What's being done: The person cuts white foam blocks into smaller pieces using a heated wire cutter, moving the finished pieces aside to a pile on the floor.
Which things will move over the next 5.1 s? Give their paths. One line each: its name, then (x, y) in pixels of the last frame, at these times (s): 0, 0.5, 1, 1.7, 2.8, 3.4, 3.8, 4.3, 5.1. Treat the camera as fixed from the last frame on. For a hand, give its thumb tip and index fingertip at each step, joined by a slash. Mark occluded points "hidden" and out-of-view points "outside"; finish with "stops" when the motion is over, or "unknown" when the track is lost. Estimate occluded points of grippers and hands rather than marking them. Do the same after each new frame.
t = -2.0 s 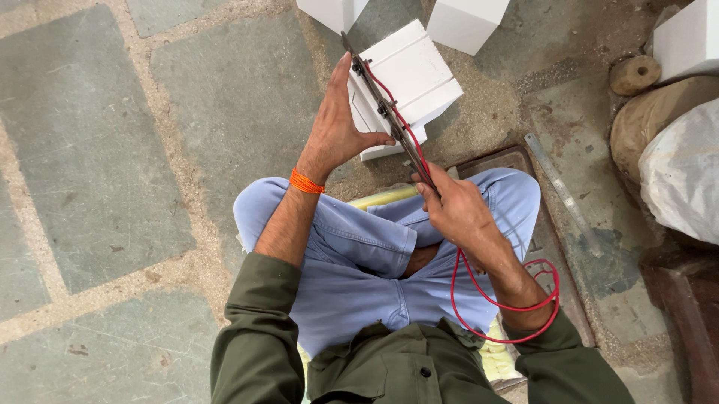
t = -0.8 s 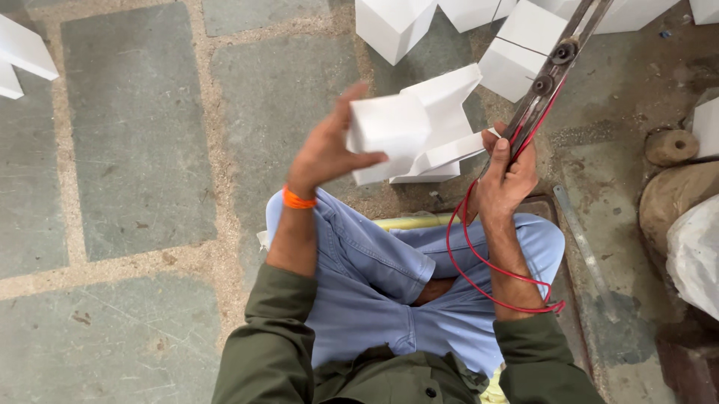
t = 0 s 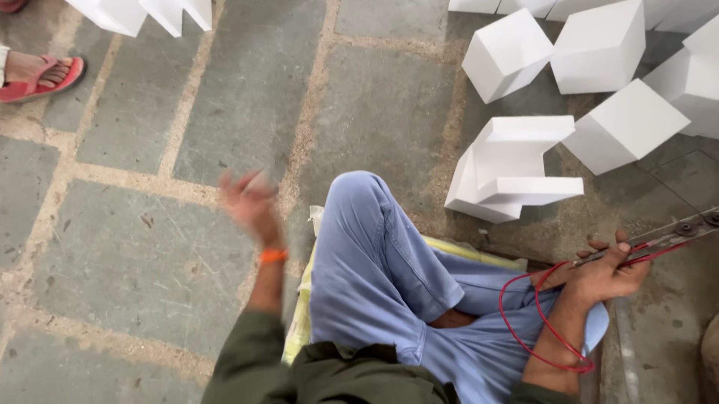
hot wire cutter with red cable: (657, 241) (670, 242) (666, 238) (675, 240) (678, 227) (709, 263) (620, 214) (594, 201) (559, 197)
white foam block: (519, 160) (522, 190) (476, 255) hidden hidden hidden hidden hidden hidden
white foam block: (506, 54) (506, 54) (506, 54) (506, 54) (519, 44) (536, 154) (536, 163) (535, 163) (529, 163)
left hand: (243, 203)/(233, 178) (504, 206)/(507, 179) (490, 241)/(504, 195) (347, 11)/(356, 0) (508, 79)/(483, 32) (495, 207)/(486, 142) (497, 216)/(492, 137) (497, 218)/(491, 137) (494, 221)/(488, 137)
right hand: (621, 246)/(636, 239) (628, 251)/(639, 243) (625, 247)/(631, 239) (628, 249)/(633, 241) (626, 239)/(630, 234) (635, 273)/(645, 266) (601, 269)/(606, 256) (581, 255)/(584, 245) (552, 255)/(556, 242)

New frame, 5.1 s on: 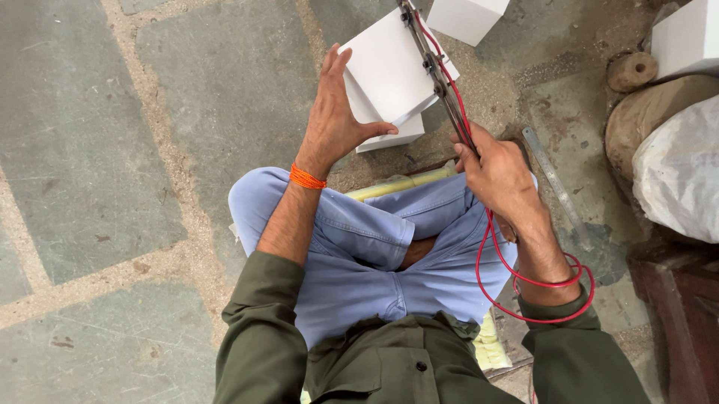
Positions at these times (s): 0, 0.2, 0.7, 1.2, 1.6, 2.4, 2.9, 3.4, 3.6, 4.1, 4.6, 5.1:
hot wire cutter with red cable: (439, 85) (432, 87) (418, 94) (405, 101) (396, 107) (392, 98) (580, 79) (553, 96) (547, 92) (550, 97) (544, 96) (537, 98)
white foam block: (395, 67) (392, 68) (393, 65) (395, 66) (397, 65) (392, 80) (392, 80) (392, 80) (392, 80) (392, 80) (389, 93) (353, 105)
small white foam core piece: hidden hidden hidden hidden hidden hidden (357, 88) (263, 118) (107, 210) hidden hidden hidden
left hand: (396, 135)/(345, 51) (395, 135)/(344, 52) (395, 134)/(345, 52) (395, 135)/(345, 52) (394, 135)/(340, 49) (328, 83)/(242, 38) (333, 147)/(284, 74) (261, 169)/(199, 95) (113, 244)/(52, 213) (68, 367)/(69, 360) (402, 141)/(389, 92) (250, 119)/(249, 75)
right hand: (458, 146)/(456, 130) (452, 150)/(450, 134) (442, 159)/(439, 140) (430, 167)/(428, 145) (423, 172)/(422, 150) (424, 174)/(418, 153) (532, 130)/(532, 118) (519, 131)/(518, 122) (517, 128)/(517, 119) (517, 128)/(516, 119) (516, 126)/(514, 119) (513, 125)/(513, 114)

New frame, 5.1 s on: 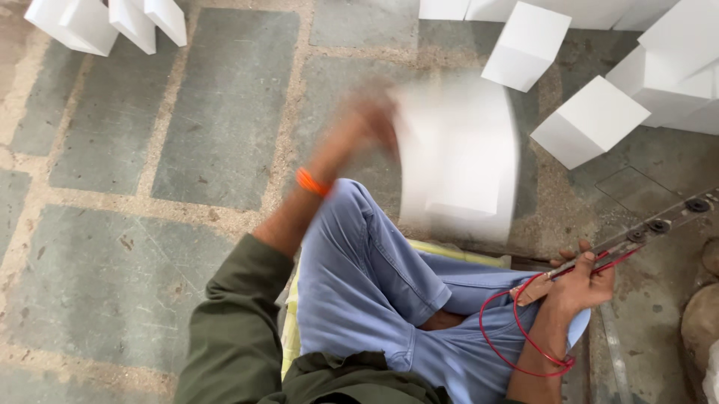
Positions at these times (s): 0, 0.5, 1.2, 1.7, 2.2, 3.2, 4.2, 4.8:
hot wire cutter with red cable: (625, 241) (630, 244) (641, 243) (644, 241) (671, 244) (671, 239) (628, 190) (584, 187)
white foam block: (589, 121) (589, 121) (589, 121) (589, 121) (589, 121) (621, 111) (519, 151) (521, 151)
left hand: (370, 136)/(386, 109) (494, 205)/(486, 116) (490, 231)/(473, 154) (401, 144)/(374, 91) (551, 71)/(533, 27) (569, 156)/(591, 71) (479, 197)/(485, 114) (479, 198)/(479, 112)
right hand: (589, 254)/(593, 245) (593, 256)/(597, 250) (601, 264)/(602, 258) (601, 254)/(602, 248) (623, 254)/(620, 247) (618, 248)/(615, 242) (602, 245)/(608, 234) (575, 240)/(580, 230)

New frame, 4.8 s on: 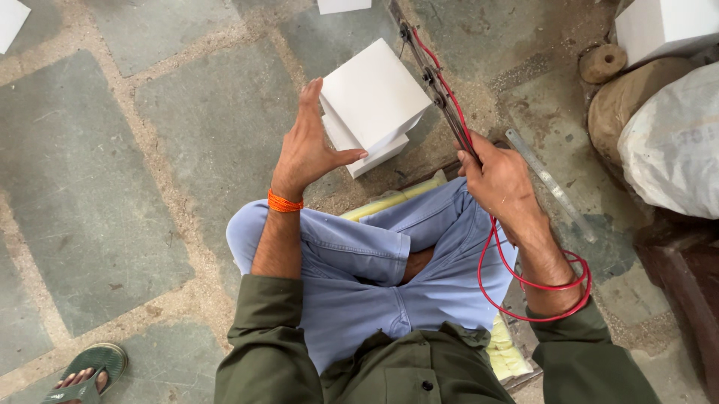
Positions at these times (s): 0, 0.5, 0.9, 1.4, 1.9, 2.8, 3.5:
hot wire cutter with red cable: (442, 101) (429, 103) (413, 113) (400, 121) (387, 127) (366, 138) (361, 138)
left hand: (367, 159)/(315, 79) (366, 158)/(314, 81) (364, 159)/(311, 81) (364, 160)/(311, 82) (363, 161)/(311, 81) (362, 160)/(304, 78) (273, 108)/(190, 74)
right hand: (461, 153)/(459, 140) (449, 155)/(447, 144) (435, 167)/(434, 155) (423, 176)/(421, 162) (414, 184)/(410, 167) (396, 196)/(392, 177) (394, 206)/(387, 185)

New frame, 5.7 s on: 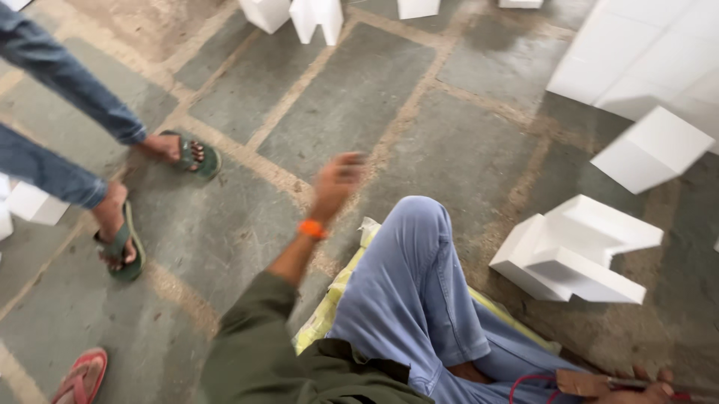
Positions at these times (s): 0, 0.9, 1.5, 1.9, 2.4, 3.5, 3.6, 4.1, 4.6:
hot wire cutter with red cable: (635, 385) (670, 399) (676, 396) outside outside outside outside outside outside
white foam block: (590, 247) (554, 47) hidden hidden hidden hidden hidden hidden hidden
white foam block: (652, 149) (652, 149) (652, 149) (652, 149) outside (660, 215) (650, 230) (610, 240) (635, 247)
left hand: (357, 175)/(360, 162) (455, 75)/(482, 61) (332, 165)/(338, 151) (531, 173)/(525, 161) (708, 181)/(668, 126) (580, 264)/(591, 187) (573, 271)/(579, 193) (524, 274)/(577, 211) (575, 296)/(588, 217)
right hand: (671, 388)/(677, 378) (676, 402)/(676, 391) (673, 388)/(677, 392) outside outside (684, 389)/(697, 392) (672, 395)/(682, 399) (662, 397)/(667, 399) (667, 396)/(673, 398)

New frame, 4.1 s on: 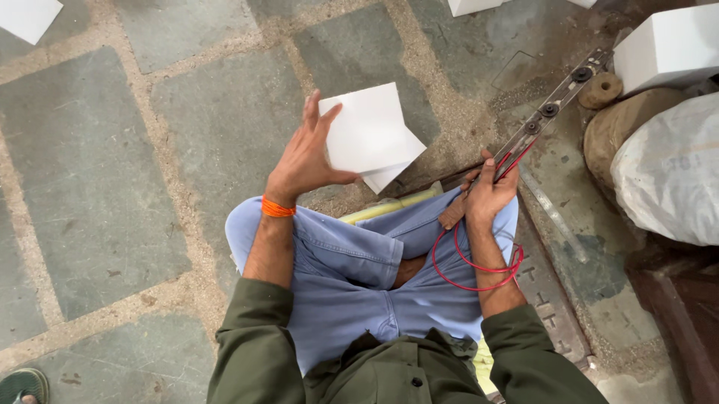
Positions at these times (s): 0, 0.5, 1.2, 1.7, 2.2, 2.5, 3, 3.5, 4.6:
hot wire cutter with red cable: (526, 135) (528, 130) (475, 109) (460, 114) (449, 116) (440, 123) (423, 130) (407, 137) (384, 149)
white foam block: (364, 128) (383, 114) (395, 114) stops
left hand: (357, 185)/(336, 104) (396, 165)/(347, 100) (396, 179)/(348, 100) (395, 173)/(347, 100) stops
right hand: (492, 160)/(495, 157) (493, 159)/(496, 155) (486, 164)/(485, 154) (476, 166)/(476, 157) (469, 172)/(469, 162) (461, 178)/(459, 161) (447, 188)/(445, 175) (434, 198)/(432, 182) (416, 212)/(414, 190)

